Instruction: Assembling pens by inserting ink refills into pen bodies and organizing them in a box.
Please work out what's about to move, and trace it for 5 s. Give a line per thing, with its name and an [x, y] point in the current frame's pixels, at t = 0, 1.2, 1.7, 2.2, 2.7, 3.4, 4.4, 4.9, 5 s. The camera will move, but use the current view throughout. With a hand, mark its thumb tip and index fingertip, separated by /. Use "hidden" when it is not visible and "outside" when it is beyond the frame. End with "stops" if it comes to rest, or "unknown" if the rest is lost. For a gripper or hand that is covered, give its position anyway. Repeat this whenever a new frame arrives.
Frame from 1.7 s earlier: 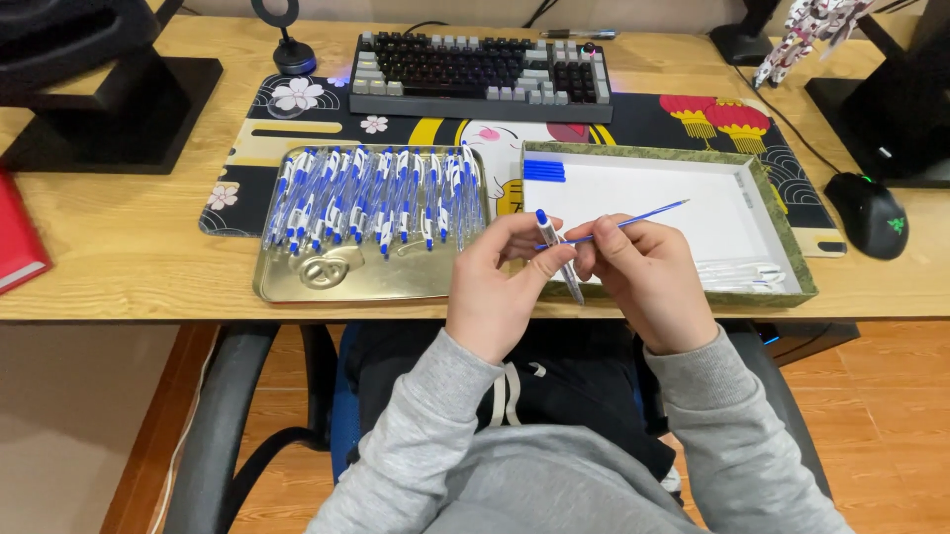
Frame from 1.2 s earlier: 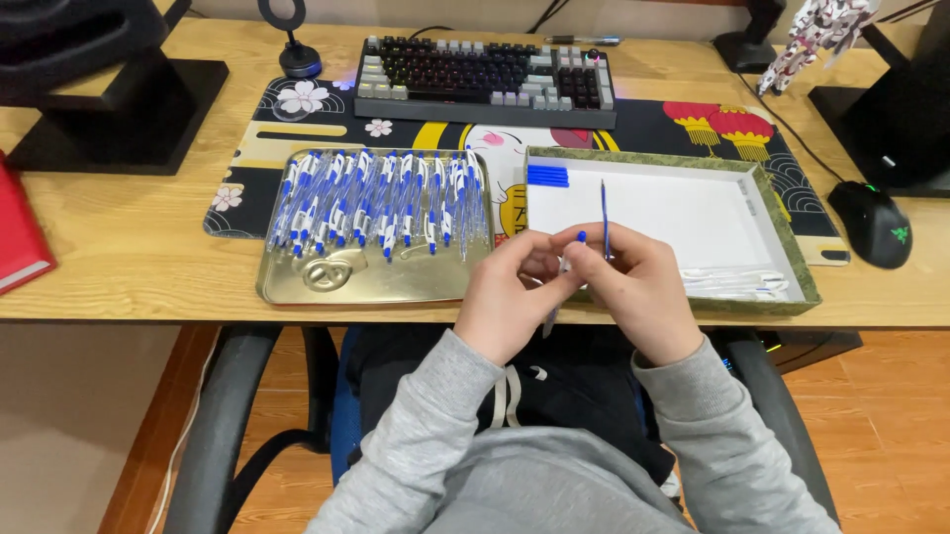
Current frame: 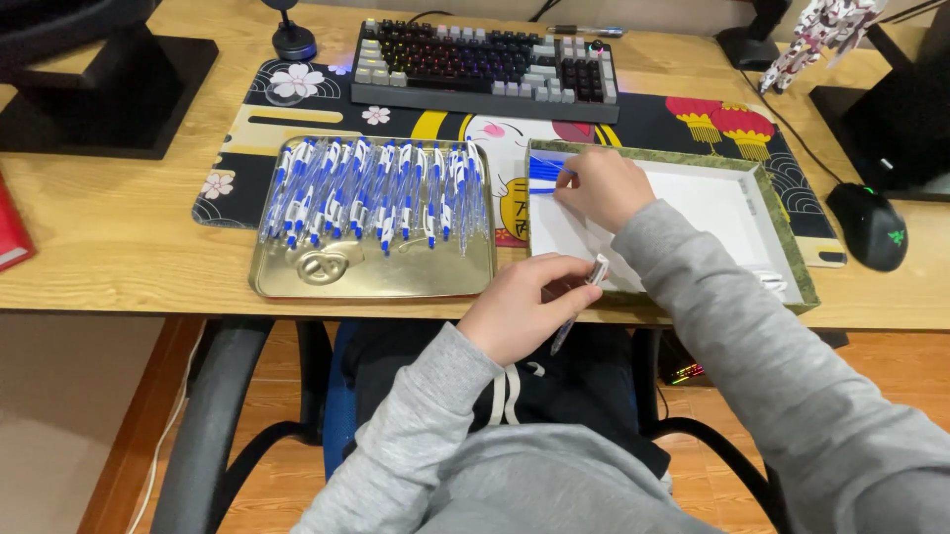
blue ink refill: [552, 166] [618, 193] [666, 128] [835, 43] [707, 123] [748, 160] [766, 154] [722, 212] [724, 213]
clear pen barrel with white clip: [579, 303] [547, 264] [596, 174] [746, 76] [681, 167] [765, 182] [785, 184] [725, 237] [725, 237]
blue ink refill: hidden [555, 277] [582, 188] [590, 193] [600, 201] [594, 282] [605, 287] stops
left hand: [597, 290]/[601, 271] [535, 240]/[530, 203] [537, 232]/[545, 227] [550, 240]/[561, 242] [551, 249]/[554, 250] [557, 261]/[545, 267] [576, 286]/[548, 296] [563, 296]/[546, 293] [563, 295]/[544, 293]
right hand: [562, 197]/[563, 191] [597, 212]/[588, 231] [601, 173]/[597, 158] [765, 48]/[752, 57] [645, 146]/[634, 158] [738, 192]/[776, 204] [748, 164]/[782, 198] [709, 244]/[711, 249] [710, 247]/[712, 252]

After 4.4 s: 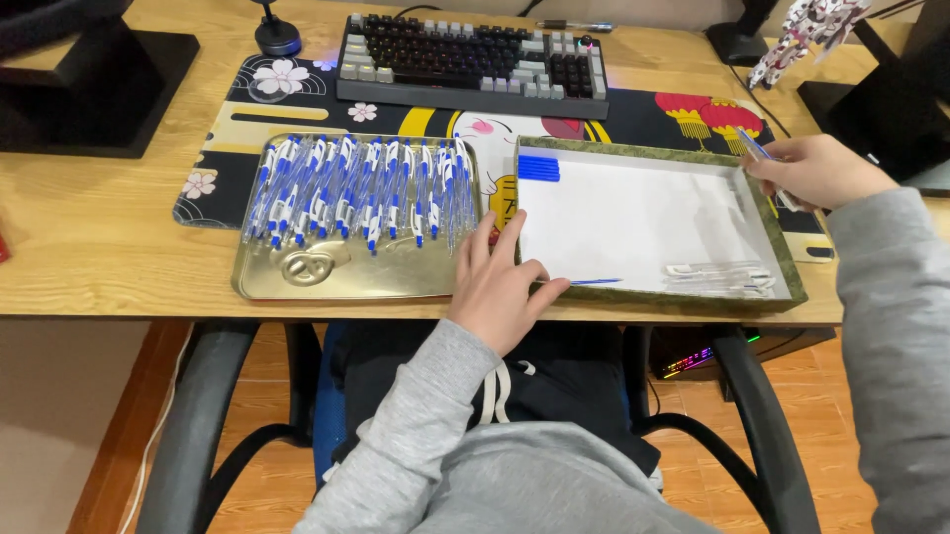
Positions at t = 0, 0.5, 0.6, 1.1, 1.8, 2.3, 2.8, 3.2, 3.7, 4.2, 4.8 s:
blue ink refill: [756, 148] [713, 207] [715, 208] [716, 215] [717, 230] [729, 217] [689, 199] [683, 202] [666, 206] [706, 180] [644, 214]
clear pen barrel with white clip: [775, 179] [716, 234] [715, 236] [713, 253] [718, 260] [733, 259] stops
clear pen barrel with white clip: hidden hidden hidden hidden hidden hidden hidden hidden [380, 189] [628, 221] [541, 231]
blue pen plunger: hidden hidden hidden hidden hidden hidden hidden hidden hidden [708, 190] [563, 193]
left hand: [567, 284]/[539, 294] [554, 294]/[537, 291] [554, 293]/[535, 292] [555, 294]/[535, 292] [555, 293]/[535, 293] [565, 281]/[549, 258] [403, 230]/[367, 195] [402, 233]/[385, 208] [369, 218]/[361, 194] [551, 250]/[563, 229] [547, 237]/[536, 225]
right hand: [738, 159]/[772, 193] [700, 240]/[702, 245] [701, 243]/[703, 248] [707, 252]/[710, 250] [711, 253]/[711, 258] [712, 235]/[716, 241] [675, 210]/[660, 226] [671, 219]/[651, 229] [653, 215]/[630, 234] [664, 190]/[644, 191] [630, 197]/[586, 205]

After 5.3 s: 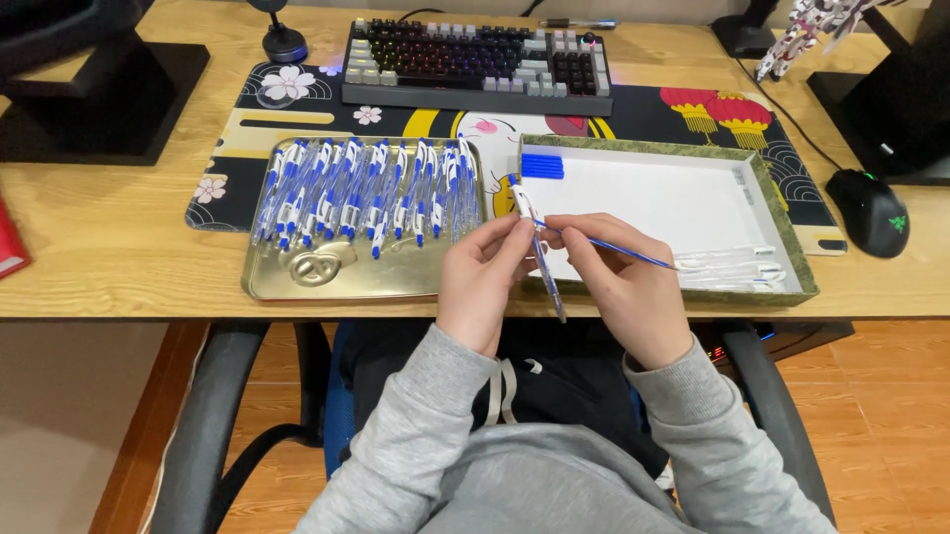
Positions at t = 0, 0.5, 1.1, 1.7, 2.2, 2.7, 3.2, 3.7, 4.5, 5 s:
blue ink refill: [609, 246] [619, 220] [647, 190] [666, 216] [654, 210] [594, 248] [608, 230] [635, 214] [599, 179] [554, 151]
clear pen barrel with white clip: [539, 249] [556, 249] [561, 254] [585, 277] [539, 235] [522, 251] [549, 257] [566, 260] [540, 239] [543, 236]
blue pen plunger: [514, 179] [564, 184] [589, 208] [611, 243] [555, 193] [504, 181] [541, 200] [583, 223] [588, 193] [561, 171]
left hand: [533, 220]/[532, 213] [568, 241]/[554, 215] [575, 258]/[563, 231] [600, 288]/[585, 273] [531, 222]/[563, 232] [517, 218]/[517, 216] [560, 238]/[551, 220] [583, 258]/[570, 243] [538, 235]/[559, 234] [542, 235]/[563, 234]
right hand: [564, 231]/[541, 221] [594, 213]/[569, 219] [614, 210]/[581, 196] [610, 231]/[602, 240] [633, 190]/[596, 232] [558, 238]/[539, 229] [588, 218]/[557, 237] [587, 229]/[578, 224] [582, 205]/[582, 189] [556, 184]/[560, 175]

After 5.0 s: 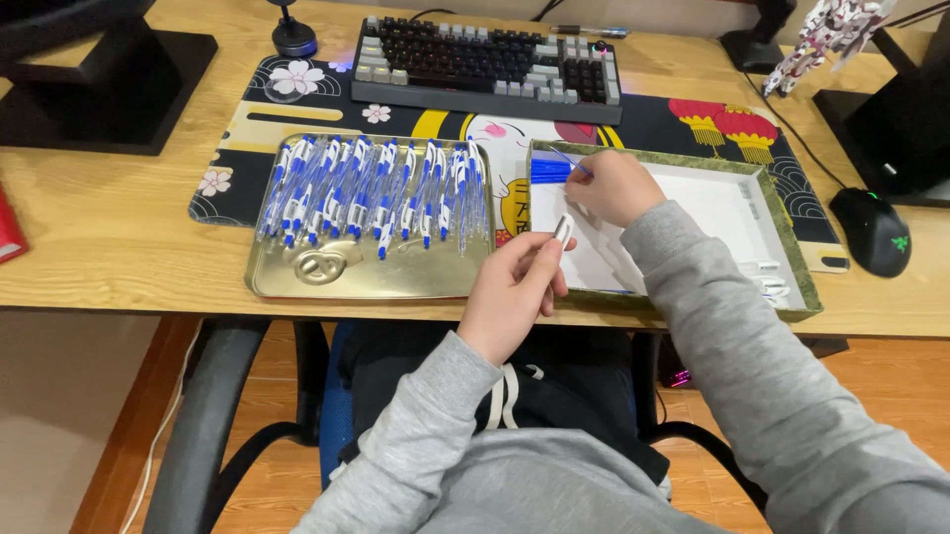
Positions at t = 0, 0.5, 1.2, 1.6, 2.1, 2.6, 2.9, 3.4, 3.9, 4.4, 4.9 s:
blue ink refill: [566, 157] [589, 163] [604, 228] [652, 144] [808, 30] [659, 133] [778, 101] [766, 168] [771, 157] [776, 179] [810, 203]
clear pen barrel with white clip: [557, 243] [560, 247] [534, 227] [591, 168] [707, 66] [641, 166] [764, 126] [772, 180] [783, 188] [760, 195] [760, 216]
blue ink refill: hidden hidden [544, 230] [570, 186] [581, 189] [572, 196] [595, 232] [576, 269] [581, 282] stops
left hand: [556, 242]/[576, 242] [563, 248]/[574, 244] [491, 217]/[471, 198] [527, 228]/[529, 226] [545, 242]/[548, 246] [543, 241]/[545, 244] [545, 254]/[537, 252] [538, 256]/[539, 259] [577, 273]/[557, 283] [684, 350]/[792, 323] [695, 414]/[764, 380]
right hand: [566, 191]/[570, 182] [577, 181]/[580, 177] [577, 264]/[553, 233] [590, 173]/[580, 157] [735, 31]/[727, 42] [597, 154]/[602, 172] [720, 120]/[720, 128] [742, 193]/[779, 208] [758, 173]/[749, 205] [753, 203]/[746, 156] [762, 215]/[746, 205]

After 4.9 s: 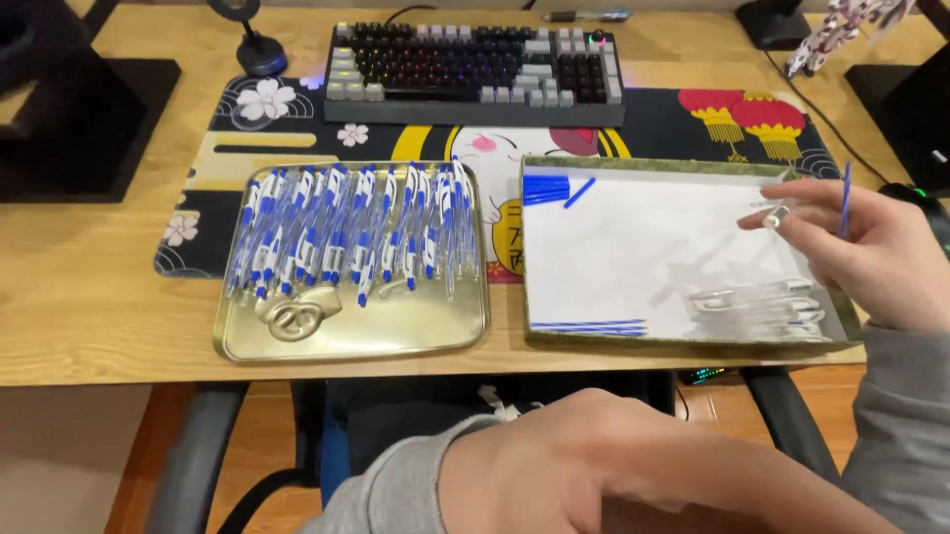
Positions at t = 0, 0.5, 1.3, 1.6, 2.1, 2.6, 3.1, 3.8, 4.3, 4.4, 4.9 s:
blue ink refill: [845, 202] [764, 252] [735, 190] [733, 207] [735, 214] [761, 181] [737, 221] [772, 236] [641, 328] [620, 332] [598, 310]
clear pen barrel with white clip: [781, 217] [718, 254] [721, 217] [716, 241] [721, 263] [756, 294] stops
clear pen barrel with white clip: hidden hidden hidden hidden hidden hidden hidden [506, 238] [545, 306] [528, 292] [543, 290]
blue pen plunger: hidden hidden hidden hidden hidden hidden hidden [411, 240] [476, 258] [460, 252] [468, 253]
left hand: [700, 529]/[789, 477] outside/[800, 505] outside outside [413, 235]/[449, 212] [346, 231]/[306, 197] [344, 235]/[320, 240] [468, 234]/[464, 215] [517, 260]/[525, 269] [502, 252]/[509, 264] [517, 263]/[509, 244]
right hand: [783, 216]/[764, 199] [715, 271]/[715, 262] [707, 225]/[704, 213] [711, 235]/[704, 235] [707, 254]/[710, 255] [701, 203]/[704, 220] [675, 240]/[661, 250] [749, 215]/[655, 235] [593, 311]/[550, 289] [570, 317]/[532, 294] [548, 289]/[523, 273]

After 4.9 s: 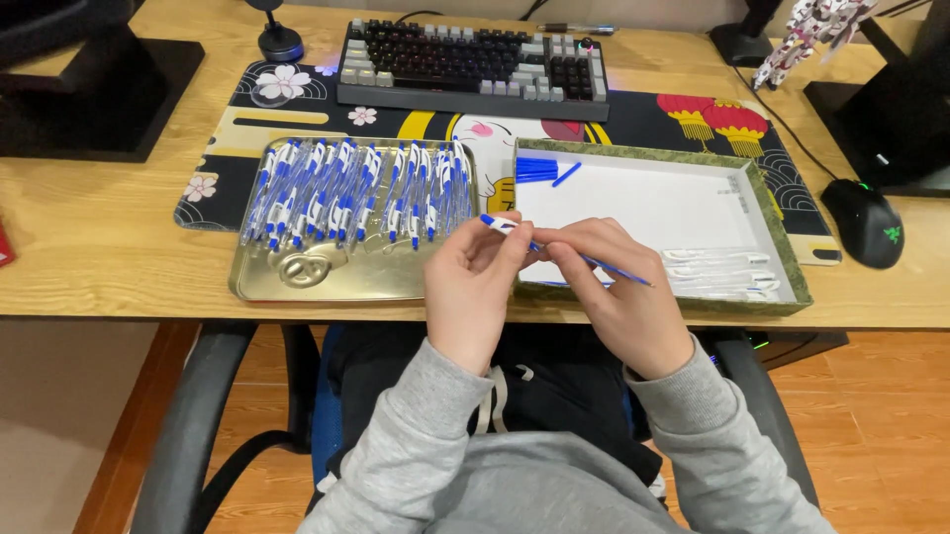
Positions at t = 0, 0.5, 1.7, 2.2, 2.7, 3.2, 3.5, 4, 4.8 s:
blue ink refill: [591, 260] [615, 227] [587, 188] [585, 195] [582, 204] [578, 215] [619, 139] [794, 57] [768, 122]
clear pen barrel with white clip: [546, 249] [567, 261] [572, 318] [565, 317] [562, 316] [503, 220] [556, 166] [719, 121] [768, 143]
blue pen plunger: [487, 220] [568, 208] [548, 205] [532, 191] stops
blue ink refill: hidden hidden hidden hidden hidden [513, 222] [540, 188] [557, 186] [578, 266]
left hand: [526, 227]/[519, 218] [576, 252]/[561, 222] [591, 306]/[588, 294] [581, 304]/[579, 292] [571, 305]/[578, 259] [456, 211]/[455, 194] [510, 232]/[520, 231] [526, 239]/[536, 247] [550, 260]/[548, 255]
right hand: [550, 243]/[531, 231] [606, 210]/[570, 235] [570, 206]/[565, 191] [547, 194]/[546, 187] [532, 202]/[537, 191] [554, 245]/[530, 224] [554, 170]/[542, 160] [722, 84]/[705, 95] [730, 149]/[749, 164]

